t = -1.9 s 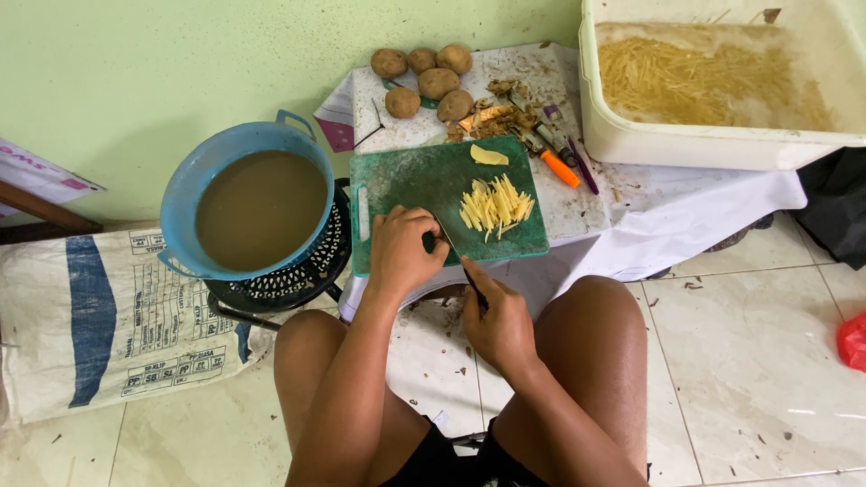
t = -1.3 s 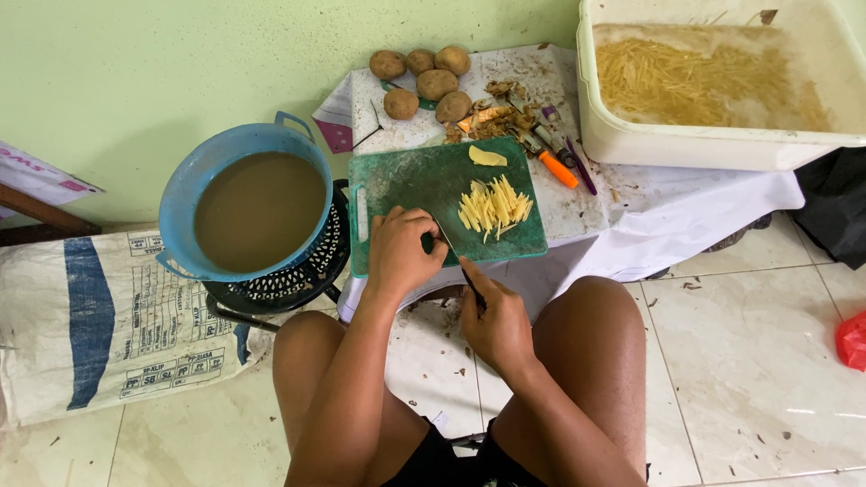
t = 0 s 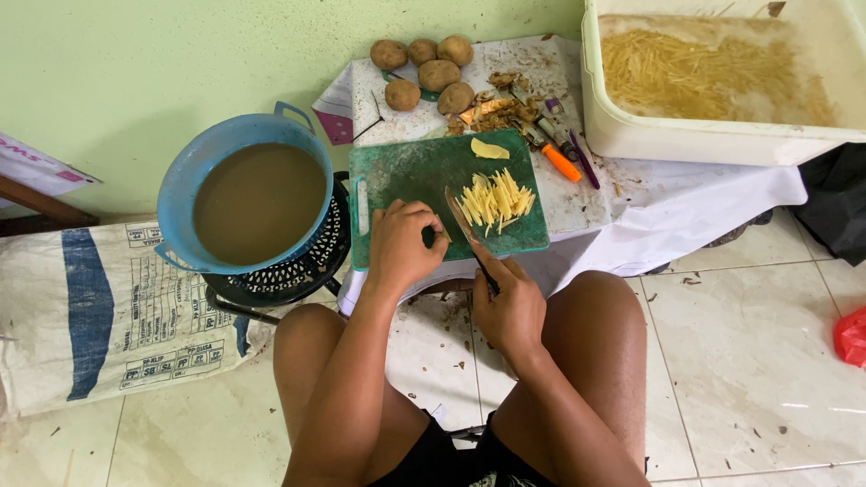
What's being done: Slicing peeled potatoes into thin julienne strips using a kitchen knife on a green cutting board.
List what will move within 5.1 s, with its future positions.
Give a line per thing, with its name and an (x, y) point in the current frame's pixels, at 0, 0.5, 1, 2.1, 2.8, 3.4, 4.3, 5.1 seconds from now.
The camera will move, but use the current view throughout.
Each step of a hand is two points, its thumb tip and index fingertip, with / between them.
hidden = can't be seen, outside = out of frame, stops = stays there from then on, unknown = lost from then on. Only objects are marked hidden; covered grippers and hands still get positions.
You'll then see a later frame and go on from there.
kitchen knife with black handle: (471, 239) (474, 237) (480, 235) (457, 248) stops
left hand: (437, 238)/(439, 237) (438, 231)/(444, 221) (481, 228)/(478, 215) (436, 240)/(437, 237) stops
right hand: (483, 273)/(472, 242) (487, 274)/(476, 241) (493, 272)/(479, 245) (472, 282)/(461, 248) (469, 283)/(457, 250) (472, 287)/(460, 255) (475, 289)/(463, 256) (467, 278)/(456, 245)

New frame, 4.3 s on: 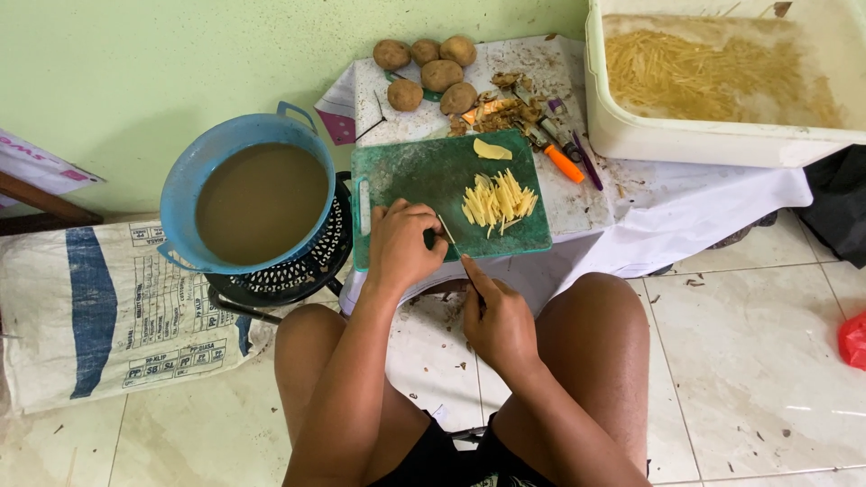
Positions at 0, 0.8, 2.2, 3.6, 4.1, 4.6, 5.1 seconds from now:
kitchen knife with black handle: (457, 252) (454, 246) (453, 244) (457, 249) (479, 244) (487, 236) (486, 230)
left hand: (436, 240)/(439, 237) (436, 240)/(439, 237) (437, 241)/(439, 238) (437, 242)/(439, 238) (436, 240)/(440, 239) (437, 241)/(441, 240) (485, 230)/(482, 208)
right hand: (476, 290)/(465, 256) (469, 278)/(458, 246) (469, 279)/(458, 245) (474, 285)/(463, 251) (492, 278)/(481, 245) (500, 273)/(490, 238) (502, 270)/(486, 245)

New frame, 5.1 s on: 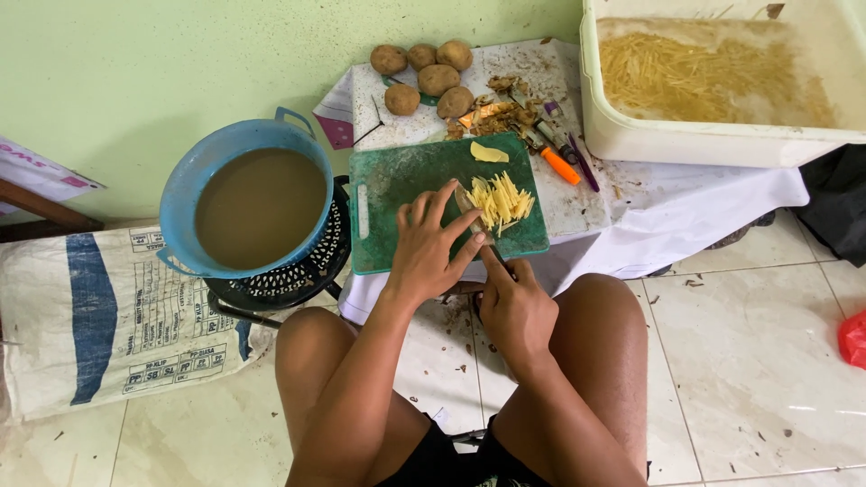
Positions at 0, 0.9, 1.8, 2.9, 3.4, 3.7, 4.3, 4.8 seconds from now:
kitchen knife with black handle: (482, 231) (464, 240) (454, 253) (449, 249) (449, 247) (453, 254) stops
left hand: (480, 232)/(477, 210) (469, 224)/(462, 203) (432, 240)/(434, 238) stops
right hand: (498, 271)/(482, 246) (485, 282)/(464, 253) (470, 287)/(461, 253) (463, 281)/(453, 249) (463, 281)/(453, 248) (469, 288)/(459, 256) stops

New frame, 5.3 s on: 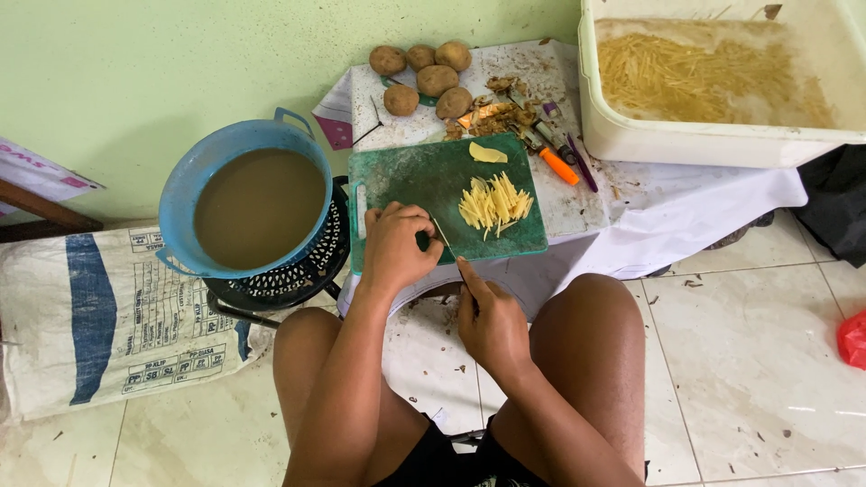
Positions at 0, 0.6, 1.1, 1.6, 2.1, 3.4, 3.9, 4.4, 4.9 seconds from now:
kitchen knife with black handle: (453, 254) (454, 255) (452, 249) (466, 239) (485, 235) (467, 234) (465, 243) (454, 251) (486, 236)
left hand: (431, 244)/(432, 243) (432, 242)/(432, 242) (432, 243)/(433, 243) (435, 234)/(438, 227) (478, 228)/(476, 212) (455, 226)/(433, 175) (451, 231)/(432, 182) (431, 240)/(431, 237) (449, 240)/(459, 211)
right hand: (470, 292)/(459, 259) (470, 293)/(459, 260) (466, 283)/(456, 252) (482, 274)/(468, 241) (495, 269)/(480, 244) (483, 271)/(469, 241) (478, 276)/(473, 243) (468, 285)/(461, 251) (491, 264)/(489, 227)

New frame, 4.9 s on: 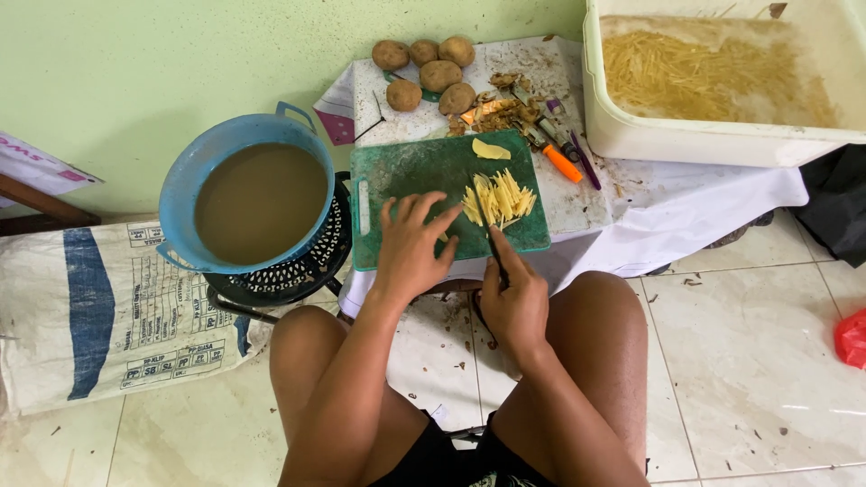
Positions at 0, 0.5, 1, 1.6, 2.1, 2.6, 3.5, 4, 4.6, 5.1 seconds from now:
kitchen knife with black handle: (489, 233) (505, 224) (470, 239) (453, 249) (451, 249) (450, 247) (453, 249) (452, 249) (459, 256) (462, 254)
left hand: (452, 236)/(462, 208) (482, 234)/(485, 209) (432, 232)/(434, 227) (436, 241)/(436, 234) stops
right hand: (493, 261)/(492, 223) (510, 253)/(512, 218) (480, 273)/(474, 241) (469, 284)/(457, 250) (467, 285)/(454, 252) (467, 283)/(456, 250) (467, 284)/(457, 252) (468, 285)/(456, 252) (477, 293)/(464, 262) (478, 293)/(467, 257)

